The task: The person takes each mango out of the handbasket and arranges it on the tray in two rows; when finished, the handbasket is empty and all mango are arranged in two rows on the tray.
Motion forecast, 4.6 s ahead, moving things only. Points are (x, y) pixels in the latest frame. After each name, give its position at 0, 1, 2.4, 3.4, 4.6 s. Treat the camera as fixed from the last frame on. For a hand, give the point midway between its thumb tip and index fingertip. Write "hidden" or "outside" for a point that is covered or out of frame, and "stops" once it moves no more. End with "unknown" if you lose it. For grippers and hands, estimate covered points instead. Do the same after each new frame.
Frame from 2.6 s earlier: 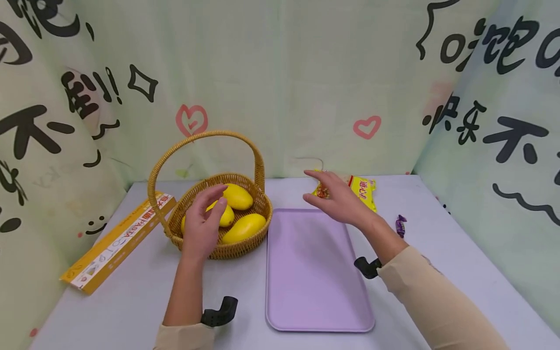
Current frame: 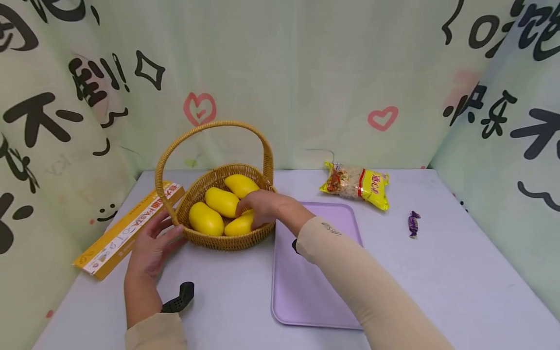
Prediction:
yellow mango: (242, 225) (252, 202) (306, 214) (302, 221) (296, 221)
right hand: (253, 221) (261, 201) (315, 208) (304, 211) (300, 213)

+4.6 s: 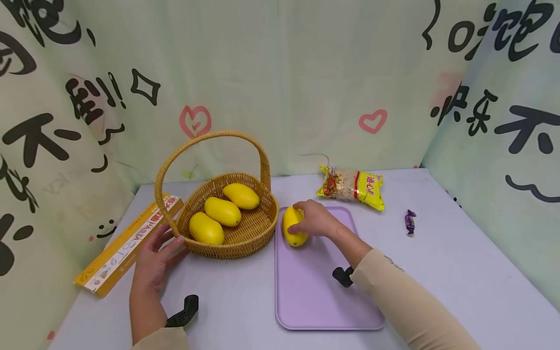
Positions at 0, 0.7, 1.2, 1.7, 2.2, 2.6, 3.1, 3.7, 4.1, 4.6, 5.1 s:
yellow mango: (295, 227) (293, 226) (291, 203) stops
right hand: (298, 217) (295, 214) (284, 196) (262, 195) (248, 189) (244, 188) (242, 191) (244, 196) (245, 194) (244, 187) (247, 188)

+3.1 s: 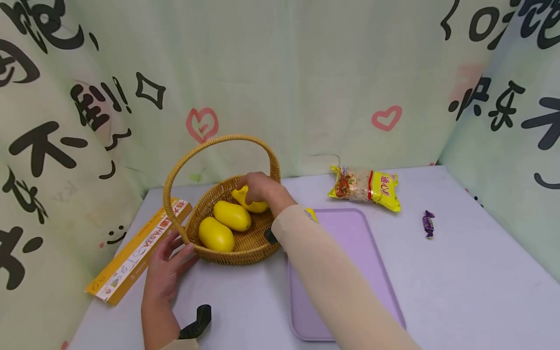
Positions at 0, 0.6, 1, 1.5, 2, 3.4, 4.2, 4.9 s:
yellow mango: (250, 199) (251, 201) (251, 201) (248, 193) (251, 190) (315, 206) (353, 219) (353, 229)
right hand: (251, 194) (253, 199) (254, 197) (253, 190) (257, 192) (318, 206) (351, 217) (351, 225)

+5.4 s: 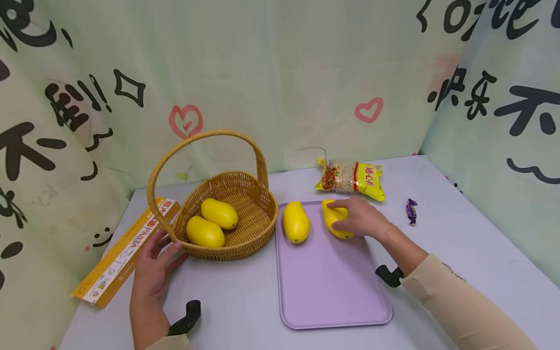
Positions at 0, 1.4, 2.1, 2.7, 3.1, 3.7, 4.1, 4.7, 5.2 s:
right hand: (336, 216) (311, 187) (268, 187) (244, 184) (232, 190) (222, 204) (220, 209) (225, 209) (227, 200)

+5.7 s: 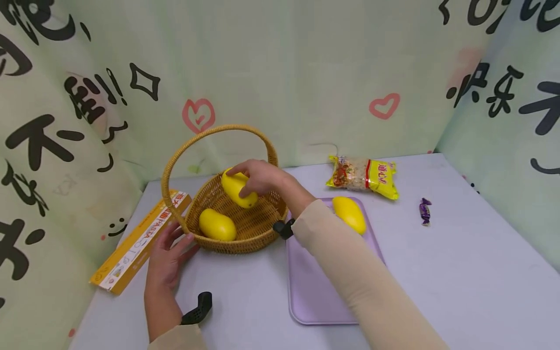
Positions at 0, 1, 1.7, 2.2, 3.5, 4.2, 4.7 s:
yellow mango: (239, 189) (264, 194) (299, 212) (311, 235) (311, 275) (306, 280) (306, 280)
right hand: (243, 186) (268, 190) (299, 207) (312, 229) (310, 271) (310, 263) (298, 234)

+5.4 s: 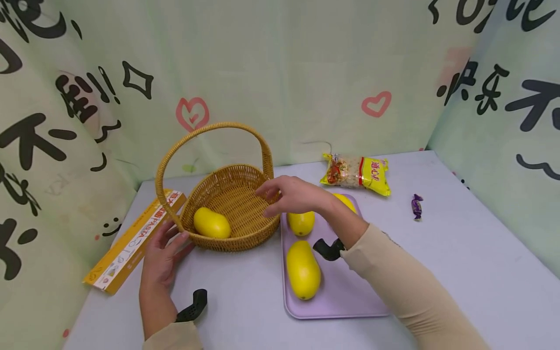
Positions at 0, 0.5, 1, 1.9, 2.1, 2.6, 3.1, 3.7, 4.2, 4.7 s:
yellow mango: (212, 224) (212, 224) (212, 224) (212, 223) (212, 224) (215, 228) (216, 227) (220, 206) (231, 194) (251, 187)
right hand: (267, 205) (248, 198) (232, 195) (215, 214) (216, 218) (218, 223) (219, 222) (223, 201) (234, 190) (253, 184)

